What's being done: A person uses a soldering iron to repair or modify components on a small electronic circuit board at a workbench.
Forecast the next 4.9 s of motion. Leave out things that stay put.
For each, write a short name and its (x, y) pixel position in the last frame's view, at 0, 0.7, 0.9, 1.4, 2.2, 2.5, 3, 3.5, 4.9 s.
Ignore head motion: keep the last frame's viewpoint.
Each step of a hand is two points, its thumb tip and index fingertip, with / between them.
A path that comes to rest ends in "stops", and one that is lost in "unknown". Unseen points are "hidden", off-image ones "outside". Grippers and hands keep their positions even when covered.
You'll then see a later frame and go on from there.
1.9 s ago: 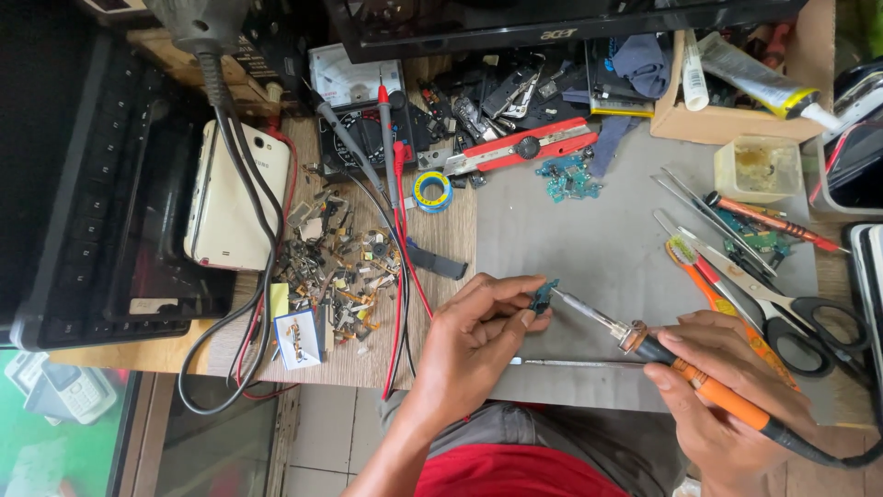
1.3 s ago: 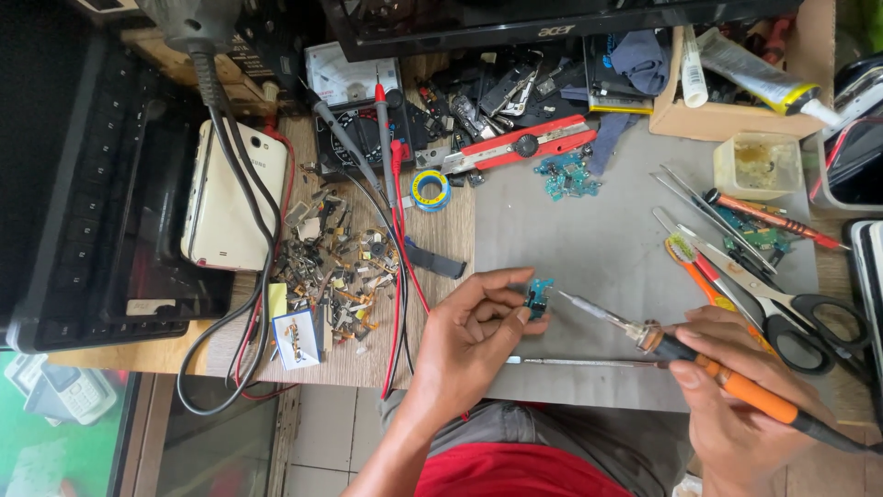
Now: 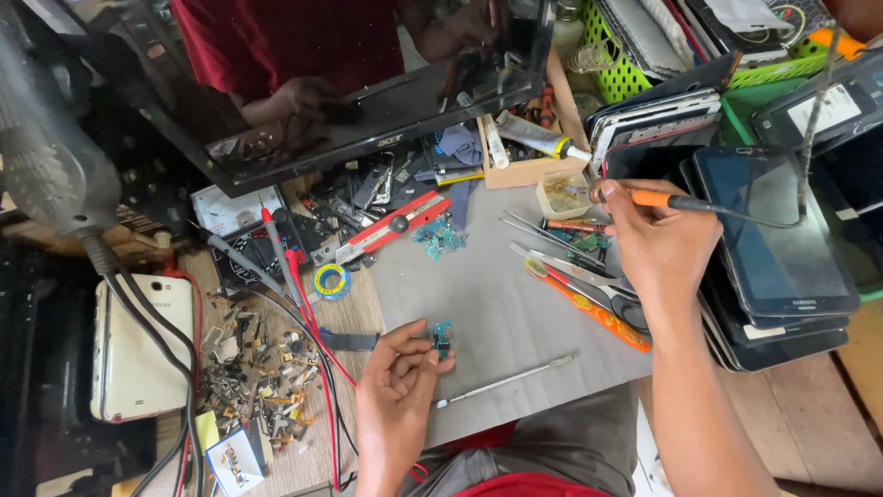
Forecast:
orange and black soldering iron: (625, 196) (650, 207) (593, 291) (559, 332) (552, 337) (549, 338) (542, 339) (539, 340) (542, 328)
right hand: (609, 188)/(608, 191) (628, 195)/(630, 192) (597, 289)/(587, 276) (556, 325)/(554, 325) (548, 328)/(546, 325) (545, 330)/(542, 328) (539, 328)/(533, 324) (534, 329)/(529, 323) (541, 326)/(548, 317)

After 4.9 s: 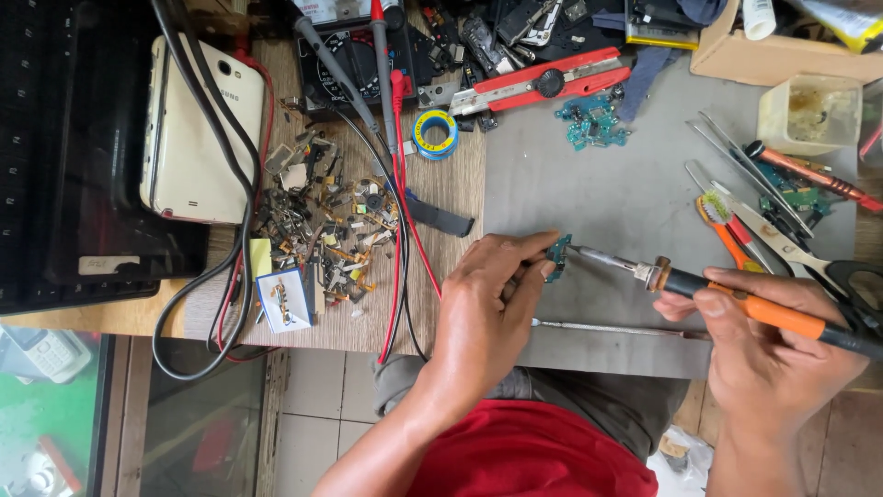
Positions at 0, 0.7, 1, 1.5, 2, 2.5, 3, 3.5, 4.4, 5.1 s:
right hand: (702, 285)/(711, 276) (715, 278)/(709, 283) (709, 284)/(710, 284) (703, 285)/(710, 283) (708, 284)/(714, 282) (705, 292)/(716, 284) (697, 294)/(707, 278) (696, 292)/(707, 279) (687, 296)/(710, 282) (698, 289)/(711, 273)

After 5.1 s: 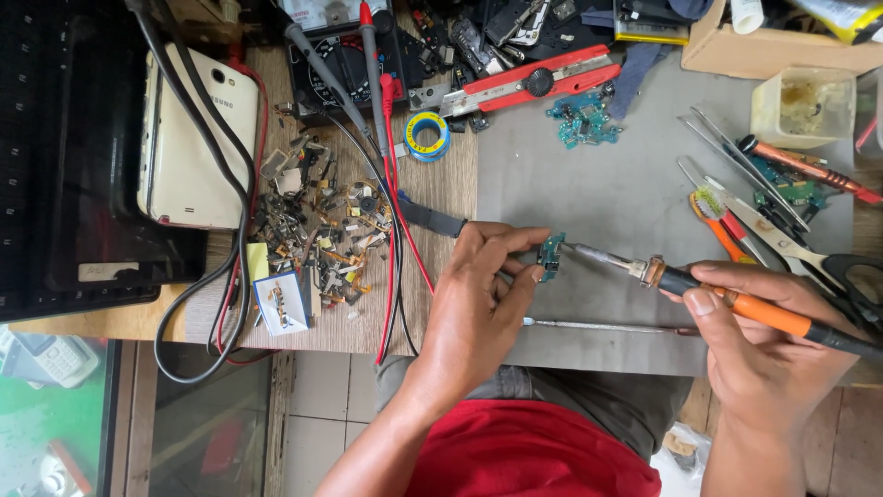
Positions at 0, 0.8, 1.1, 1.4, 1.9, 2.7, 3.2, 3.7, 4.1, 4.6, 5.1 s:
orange and black soldering iron: (690, 289) (689, 289) (688, 304) (679, 317) (674, 321) (676, 323) (689, 315) (680, 310) (681, 304) (688, 295) (694, 294)
right hand: (693, 284)/(706, 269) (690, 281)/(703, 275) (693, 299)/(710, 289) (685, 322)/(701, 300) (665, 327)/(695, 308) (674, 332)/(695, 307) (702, 319)/(714, 299) (689, 311)/(702, 293) (686, 306)/(704, 301) (696, 297)/(707, 288) (695, 290)/(709, 281)

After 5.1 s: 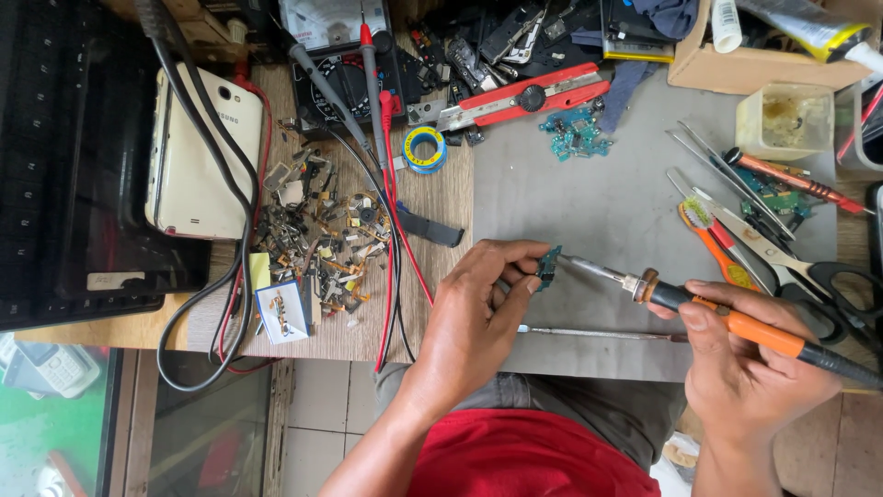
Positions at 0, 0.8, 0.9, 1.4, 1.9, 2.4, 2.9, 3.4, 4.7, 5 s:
orange and black soldering iron: (684, 301) outside outside outside outside outside (832, 268) (712, 278) (713, 277) (704, 277)
left hand: (527, 283)/(550, 255) (532, 284)/(552, 252) (531, 283)/(550, 247) (524, 274)/(535, 238) (526, 282)/(535, 242) (527, 280)/(535, 241) (531, 283)/(539, 246) (527, 280)/(533, 247) (548, 275)/(544, 242) (553, 276)/(552, 244)
right hand: (685, 297)/(698, 288) outside outside outside outside outside (844, 269)/(839, 243) (717, 285)/(715, 262) (716, 275)/(708, 265) (708, 274)/(705, 274)

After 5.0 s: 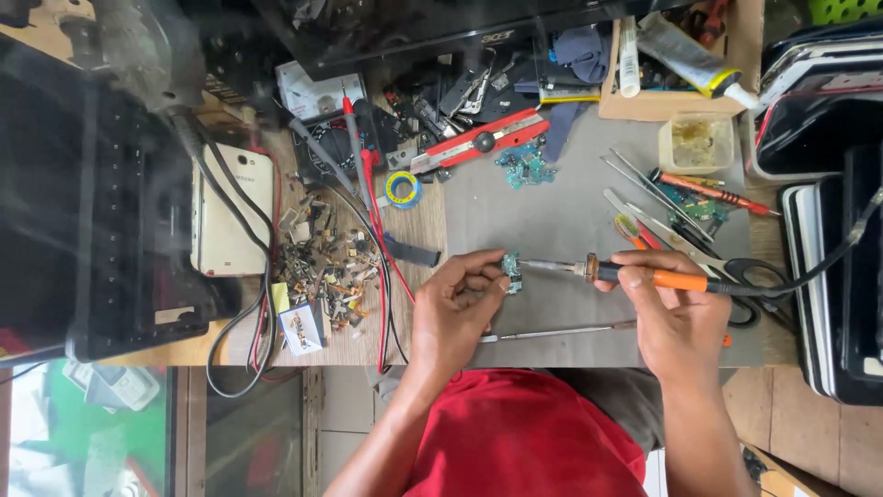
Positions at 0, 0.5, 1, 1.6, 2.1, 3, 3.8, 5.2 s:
orange and black soldering iron: (625, 275) (624, 274) (625, 274) (623, 273) (624, 274) (622, 274) (620, 279) (635, 298)
left hand: (505, 282)/(504, 256) (505, 283)/(506, 256) (503, 283)/(507, 258) (503, 283)/(506, 257) (503, 283)/(506, 257) (504, 282)/(507, 256) (503, 283)/(508, 256) (500, 310)/(503, 264)
right hand: (627, 273)/(626, 272) (625, 275)/(626, 273) (626, 275)/(627, 274) (625, 275)/(625, 273) (625, 275)/(625, 273) (621, 276)/(624, 272) (615, 284)/(621, 268) (635, 303)/(641, 283)

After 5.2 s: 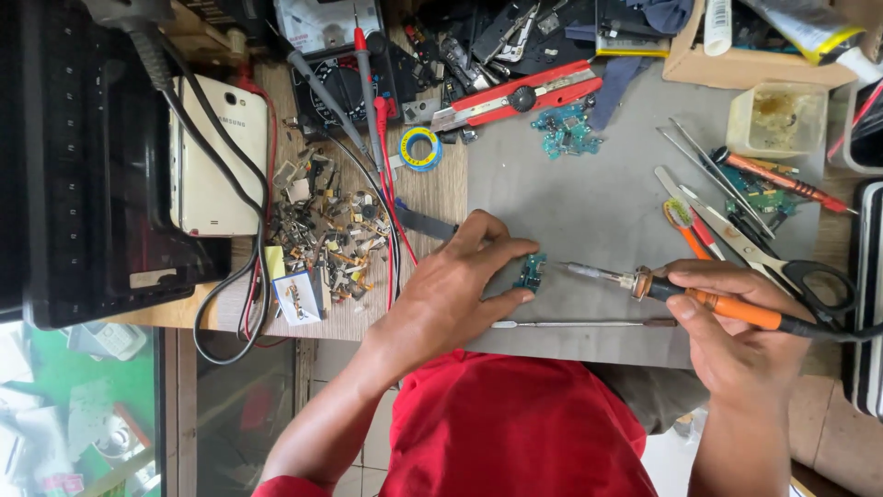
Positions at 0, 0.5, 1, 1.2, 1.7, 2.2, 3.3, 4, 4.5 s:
orange and black soldering iron: (677, 294) (665, 299) (656, 302) stops
right hand: (678, 299)/(687, 278) (652, 308)/(666, 292) (639, 310)/(659, 297) (639, 309)/(657, 295) (640, 306)/(662, 287) (642, 305)/(664, 287) (637, 319)/(660, 304) (635, 313)/(662, 307) (635, 311)/(663, 307)

